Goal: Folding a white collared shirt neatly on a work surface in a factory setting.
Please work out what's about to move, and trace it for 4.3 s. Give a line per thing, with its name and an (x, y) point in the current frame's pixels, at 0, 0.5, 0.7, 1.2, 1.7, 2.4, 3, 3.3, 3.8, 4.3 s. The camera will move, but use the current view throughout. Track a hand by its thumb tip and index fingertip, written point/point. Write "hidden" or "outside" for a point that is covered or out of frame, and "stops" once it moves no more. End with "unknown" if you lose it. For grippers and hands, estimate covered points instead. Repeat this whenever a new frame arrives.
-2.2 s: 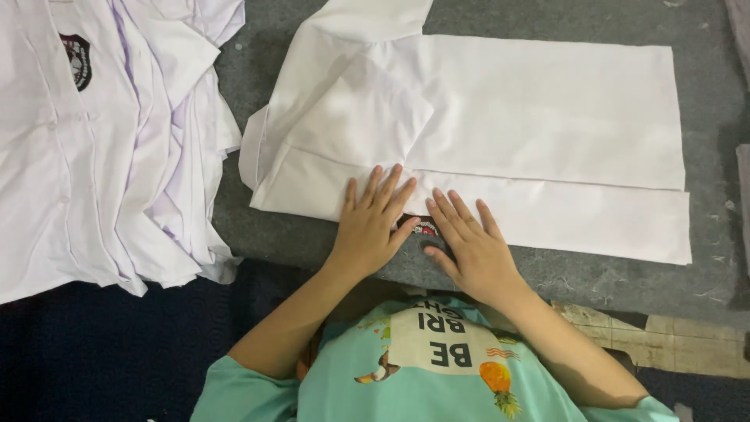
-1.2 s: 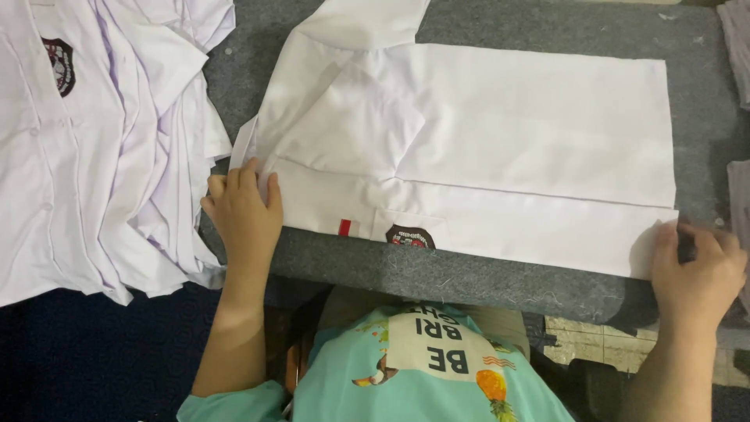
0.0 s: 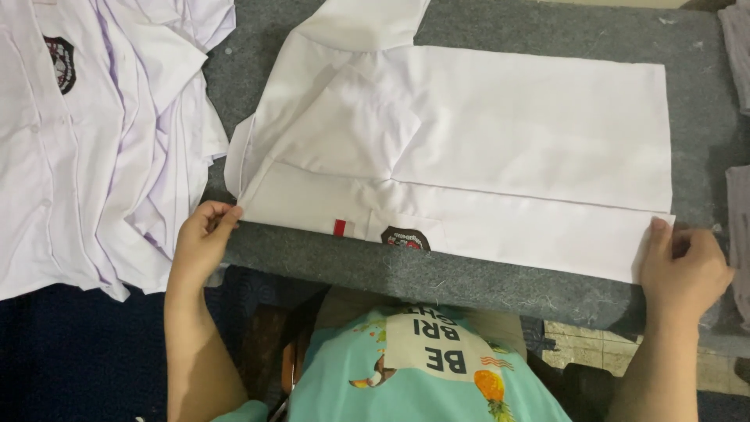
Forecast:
left hand: (238, 210)/(239, 216) (247, 210)/(238, 202) (250, 207)/(238, 197) (227, 186)/(220, 179) (338, 176)/(337, 168) (360, 197)/(336, 159) (289, 139)/(289, 122) (306, 163)/(305, 132) (307, 175)/(297, 119) (307, 196)/(295, 129)
right hand: (662, 222)/(673, 248) (671, 213)/(707, 207) (563, 188)/(561, 171) (540, 151)/(540, 150) (683, 153)/(698, 170) (385, 115)/(399, 95) (394, 192)/(399, 179) (382, 195)/(387, 165) (384, 192)/(386, 162) (384, 210)/(385, 164)

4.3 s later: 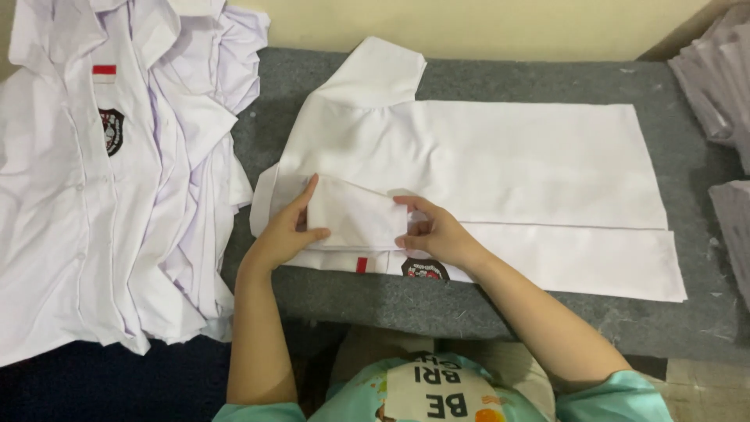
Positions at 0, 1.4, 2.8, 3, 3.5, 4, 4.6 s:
left hand: (327, 236)/(314, 177) (363, 222)/(344, 178) (305, 228)/(262, 196) (283, 246)/(251, 236) (270, 248)/(272, 261) (261, 264)/(256, 274) (341, 101)/(314, 90)
right hand: (400, 246)/(397, 203) (406, 213)/(410, 195) (672, 260)/(695, 261) (660, 273)/(683, 278) (663, 264)/(682, 296) (663, 287)/(693, 304) (644, 158)/(651, 160)

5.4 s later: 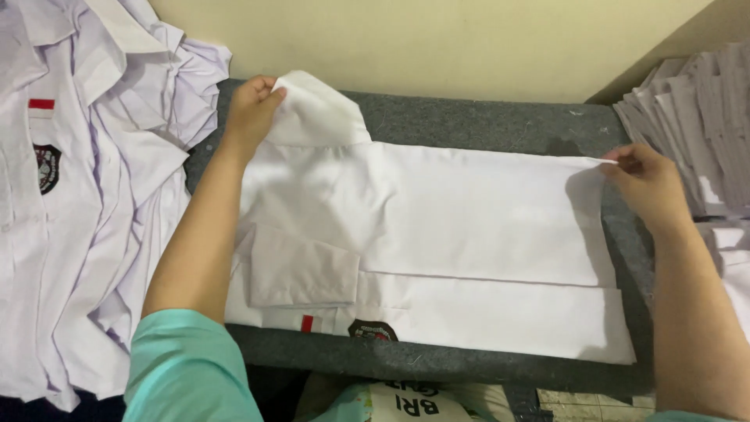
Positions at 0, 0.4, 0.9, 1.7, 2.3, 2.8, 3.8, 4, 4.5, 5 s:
white collared shirt: (420, 253) (422, 273) (418, 280) (424, 276) (423, 275) (418, 279) stops
left hand: (282, 92)/(284, 91) (231, 238)/(244, 240) (262, 263)/(263, 256) (255, 186)/(244, 181) (247, 201)/(253, 186) (252, 225)/(255, 194) (366, 268)/(382, 244) (368, 273)/(384, 249) (369, 272)/(381, 247) (366, 264)/(375, 246)
right hand: (608, 168)/(606, 167) (630, 281)/(620, 275) (610, 283)/(610, 275) (600, 227)/(606, 223) (596, 226)/(602, 219) (593, 262)/(600, 229) (506, 254)/(503, 241) (510, 247)/(512, 239) (459, 213)/(456, 202) (511, 173)/(512, 162)

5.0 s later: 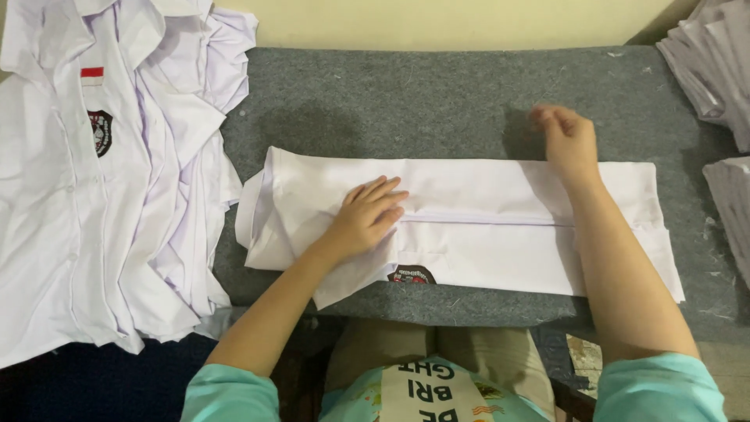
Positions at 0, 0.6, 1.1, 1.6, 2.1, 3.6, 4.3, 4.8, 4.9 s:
left hand: (399, 212)/(407, 196) (300, 151)/(286, 166) (274, 153)/(280, 157) (277, 153)/(286, 153) (276, 195)/(278, 198) (321, 185)/(305, 162) (368, 209)/(360, 179) (337, 180)/(317, 157) (301, 161)/(278, 148)
right hand: (544, 115)/(545, 104) (636, 161)/(651, 174) (652, 156)/(668, 162) (656, 151)/(674, 159) (519, 203)/(522, 179) (402, 207)/(402, 171) (404, 203)/(398, 175) stops

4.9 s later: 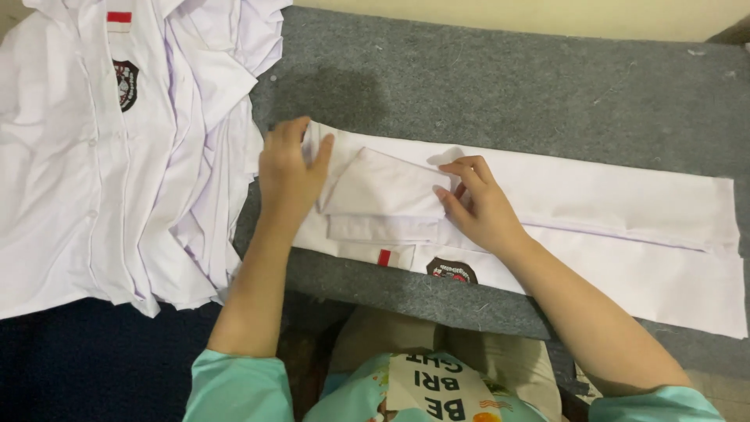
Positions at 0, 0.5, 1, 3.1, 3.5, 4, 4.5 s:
white collared shirt: (499, 218) (502, 220) (504, 219) (507, 220) (525, 218) (547, 192) (552, 196)
left hand: (333, 141)/(310, 124) (315, 125)/(311, 133) (317, 123)/(303, 144) (298, 230)/(306, 211) (327, 147)/(332, 132) (404, 38)/(380, 33) (539, 345)/(616, 340)
right hand: (441, 193)/(441, 172) (463, 183)/(456, 175) (530, 160)/(528, 145) (713, 215)/(713, 214) (732, 278)/(739, 262) (740, 348)/outside (688, 244)/(700, 240)

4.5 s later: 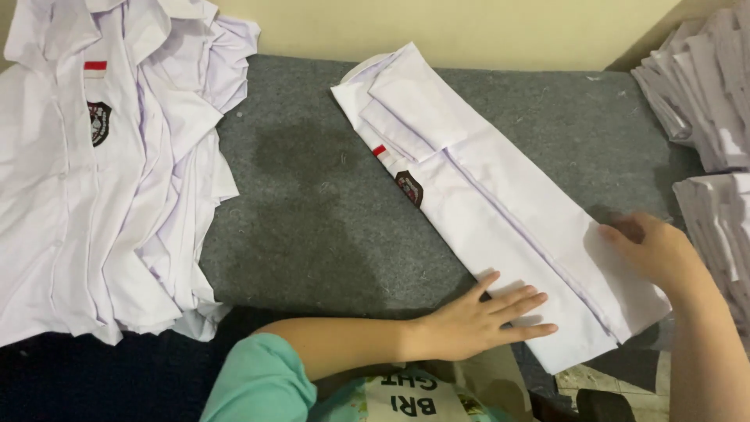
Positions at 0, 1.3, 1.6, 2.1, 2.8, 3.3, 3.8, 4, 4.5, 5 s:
white collared shirt: (490, 202) (431, 228) (429, 223) (431, 216) (432, 208) stops
left hand: (492, 338)/(550, 319) (353, 370)/(374, 364) (383, 335)/(395, 337) (406, 139)/(410, 120) (397, 88)/(387, 66) (383, 85)/(392, 77) (441, 106)/(434, 82) (445, 125)/(436, 91) (444, 122)/(433, 91) (447, 128)/(431, 90)
right hand: (603, 232)/(616, 230) (482, 357)/(496, 381) (491, 341)/(494, 344) (433, 192)/(440, 156) (467, 80)/(471, 78) (487, 87)/(491, 94) (474, 86)/(473, 84) (470, 86)/(463, 78) (484, 84)/(482, 73) (458, 127)/(460, 109)

